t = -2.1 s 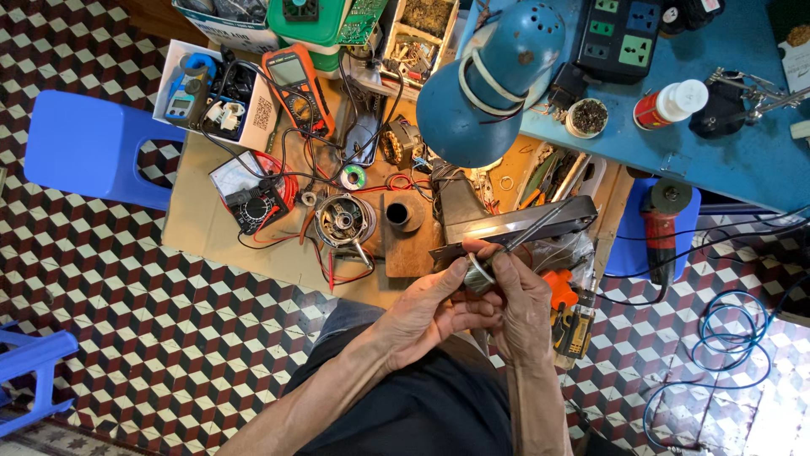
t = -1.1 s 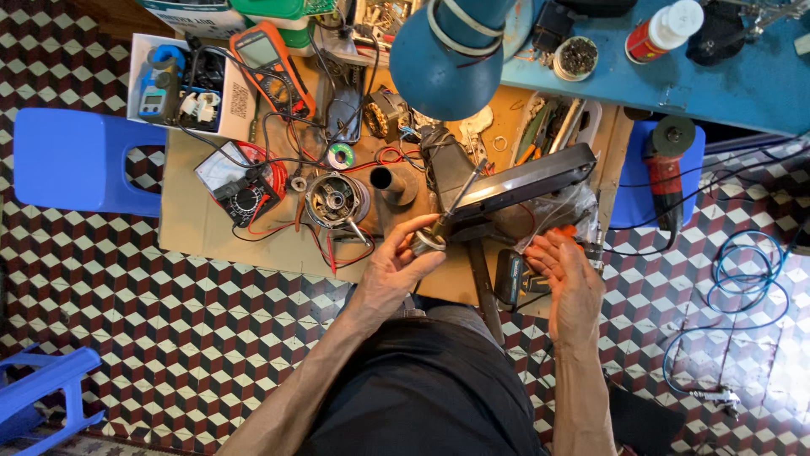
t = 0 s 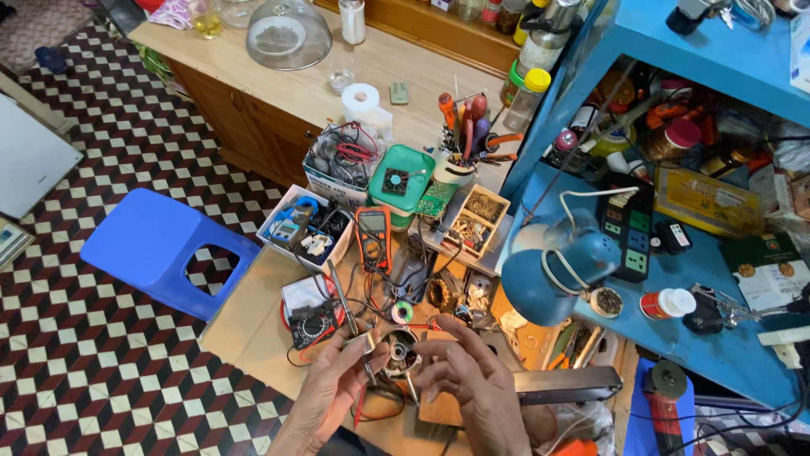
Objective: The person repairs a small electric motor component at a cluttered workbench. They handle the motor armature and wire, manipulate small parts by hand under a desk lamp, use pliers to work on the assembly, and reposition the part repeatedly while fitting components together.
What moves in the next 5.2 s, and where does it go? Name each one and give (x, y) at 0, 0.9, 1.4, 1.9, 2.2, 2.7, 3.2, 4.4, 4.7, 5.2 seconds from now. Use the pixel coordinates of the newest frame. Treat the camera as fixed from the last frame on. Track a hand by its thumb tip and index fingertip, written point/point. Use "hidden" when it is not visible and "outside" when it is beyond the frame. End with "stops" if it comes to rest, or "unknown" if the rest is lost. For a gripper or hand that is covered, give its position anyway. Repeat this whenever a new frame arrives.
metal motor rotor with long shaft: (359, 343) (366, 285) (360, 280) (352, 273) (354, 285) (358, 274) (402, 239) (318, 249) (328, 259) (390, 265)
orange-handled pliers: (497, 147) (497, 147) (529, 175) (527, 172) (535, 165) (518, 157) (454, 208) (352, 254) (360, 264) (376, 336)
left hand: (356, 341)/(369, 330) (372, 294)/(374, 292) (358, 267)/(366, 276) (352, 262)/(365, 275) (357, 269)/(365, 286) (367, 266)/(369, 284) (410, 211)/(430, 222) (332, 238)/(344, 242) (344, 248)/(356, 252) (392, 279)/(398, 290)
right hand: (457, 349)/(442, 323) (515, 175)/(527, 174) (546, 159)/(566, 155) (539, 156)/(543, 169) (546, 154)/(557, 165) (538, 145)/(546, 162) (503, 227)/(481, 234) (526, 124)/(565, 110) (525, 123)/(566, 110) (360, 336)/(360, 347)

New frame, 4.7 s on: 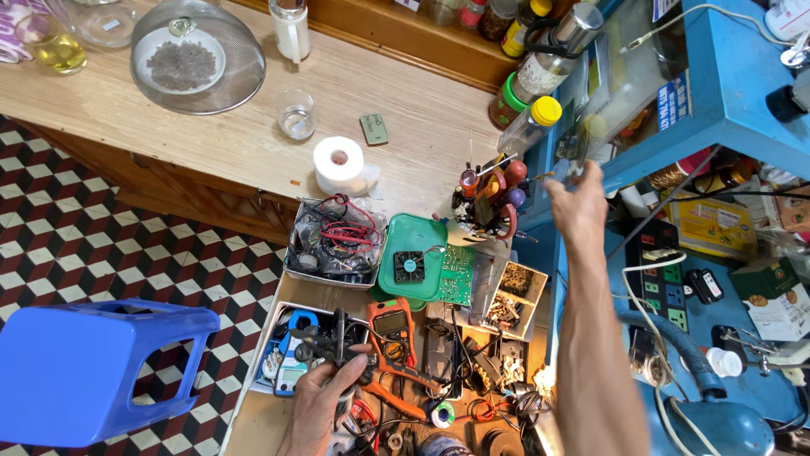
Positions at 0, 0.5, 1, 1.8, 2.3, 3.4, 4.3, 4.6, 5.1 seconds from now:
metal motor rotor with long shaft: (339, 377) (438, 400) outside outside outside outside outside outside outside
orange-handled pliers: (382, 376) outside outside outside outside outside outside outside outside
left hand: (358, 362)/(367, 353) (453, 429)/(452, 423) outside/(470, 449) outside outside outside outside outside outside
right hand: (544, 173)/(586, 152) outside outside outside outside outside outside outside outside

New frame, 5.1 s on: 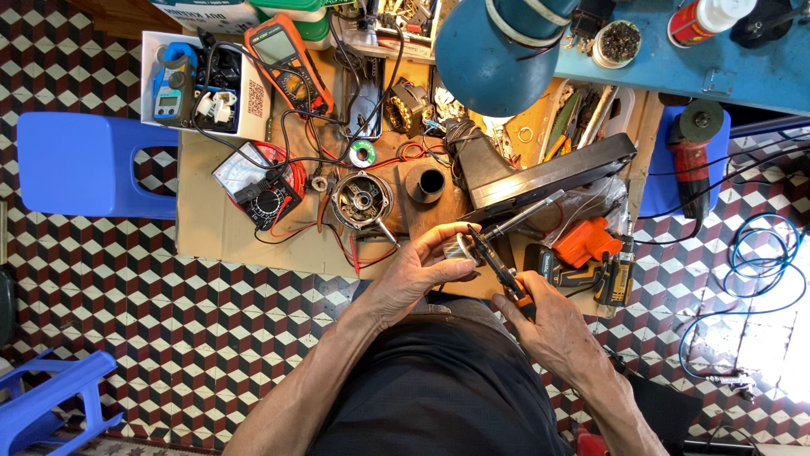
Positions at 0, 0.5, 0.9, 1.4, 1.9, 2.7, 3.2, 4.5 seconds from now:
metal motor rotor with long shaft: (466, 246) (464, 269) (472, 261) (464, 270) (482, 259) (477, 266) (463, 269) (465, 266)
orange-handled pliers: (505, 275) (505, 290) (506, 285) (498, 300) (514, 293) (511, 295) (510, 298) (511, 291)
left hand: (465, 267)/(475, 230) (471, 303)/(475, 295) (480, 281)/(474, 258) (465, 304)/(466, 294) (488, 285)/(486, 265) (483, 302)/(486, 291) (479, 302)/(481, 283) (483, 299)/(485, 275)
right hand: (493, 300)/(512, 299) (506, 317)/(516, 303) (504, 310)/(518, 302) (500, 322)/(511, 316) (513, 319)/(520, 305) (515, 329)/(520, 301) (517, 326)/(518, 287) (507, 312)/(520, 287)

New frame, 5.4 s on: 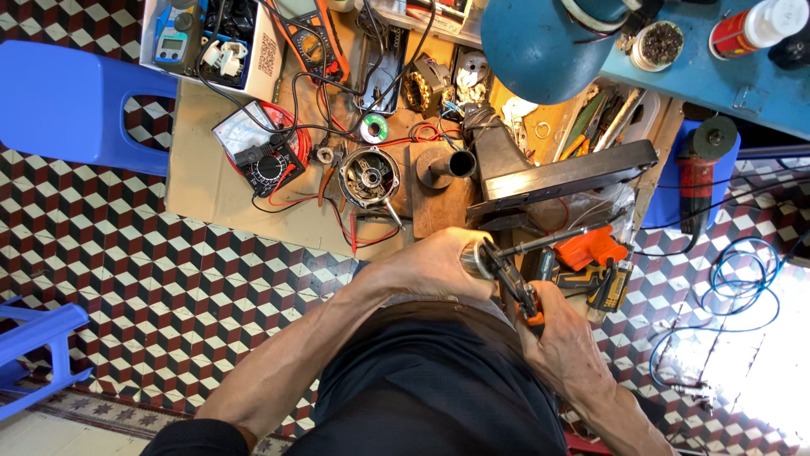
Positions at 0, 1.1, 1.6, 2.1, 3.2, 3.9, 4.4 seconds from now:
metal motor rotor with long shaft: (483, 256) (491, 240) (486, 252) (486, 228) (430, 236) (436, 231) (471, 225)
orange-handled pliers: (516, 286) (517, 274) (514, 280) (511, 261) (510, 257) (495, 258) (495, 258)
left hand: (492, 294)/(491, 277) (511, 252)/(496, 224) (491, 284)/(487, 269) (490, 233)/(475, 218) (456, 255)/(438, 241) (445, 251)/(430, 218) (475, 247)/(469, 207)
right hand: (518, 311)/(526, 292) (512, 298)/(523, 284) (514, 310)/(524, 287) (516, 293)/(524, 265) (499, 210)/(494, 226) (515, 228)/(512, 221) (511, 217)/(505, 213)

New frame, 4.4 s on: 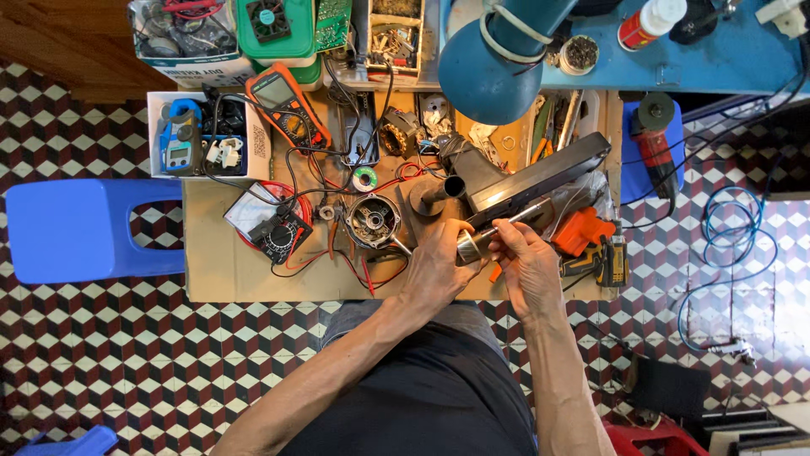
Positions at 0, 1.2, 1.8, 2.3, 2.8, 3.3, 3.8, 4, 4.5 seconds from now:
metal motor rotor with long shaft: (473, 243) (467, 240) (488, 207) (503, 205) (510, 209) (512, 210) (498, 211) (497, 213) (489, 214)
crumpled white tissue: (482, 134) (523, 131) (482, 190) (493, 193) (495, 192) (500, 191) (489, 191) (520, 211) (518, 210)
left hand: (483, 261)/(467, 227) (492, 240)/(465, 232) (506, 223)/(470, 190) (507, 210)/(496, 212) (500, 214)/(502, 214) (509, 216)/(506, 216) (470, 204)/(507, 217) (472, 207)/(504, 222) (493, 217)/(483, 207)
right hand: (507, 227)/(500, 224) (524, 136)/(531, 133) (509, 197)/(500, 190) (522, 198)/(515, 184) (526, 200)/(527, 189) (527, 198)/(530, 189) (523, 197)/(511, 183) (533, 194)/(521, 184) (528, 173)/(510, 184)

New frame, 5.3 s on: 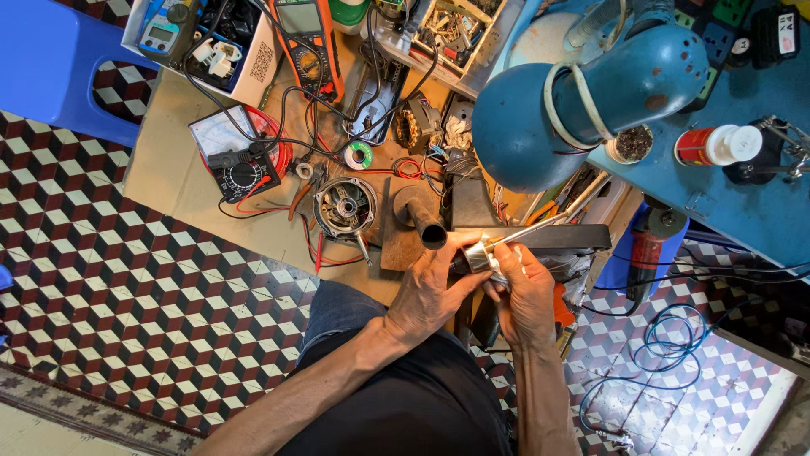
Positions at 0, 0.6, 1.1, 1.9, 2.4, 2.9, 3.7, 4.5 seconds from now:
metal motor rotor with long shaft: (481, 255) (473, 256) (478, 253) (481, 269) (471, 256) (455, 268) (322, 241) (369, 216)
crumpled white tissue: (501, 266) (512, 262) (497, 262) (499, 275) (496, 264) (477, 282) (518, 191) hidden
metal pipe with round rusty base: (423, 220) (423, 220) (423, 220) (423, 220) (423, 220) (423, 220) (423, 220) outside
left hand: (486, 275)/(475, 236) (478, 279)/(467, 237) (472, 259)/(473, 253) (485, 295)/(476, 255) (481, 279)/(469, 242) (458, 294)/(454, 252) (313, 260)/(342, 233) (355, 236)/(378, 213)
right hand: (504, 249)/(494, 257) (534, 249)/(518, 238) (510, 256)/(500, 237) (512, 263)/(499, 253) (508, 253)/(496, 244) (492, 270)/(479, 252) (500, 247)/(536, 222) (684, 407)/(652, 401)

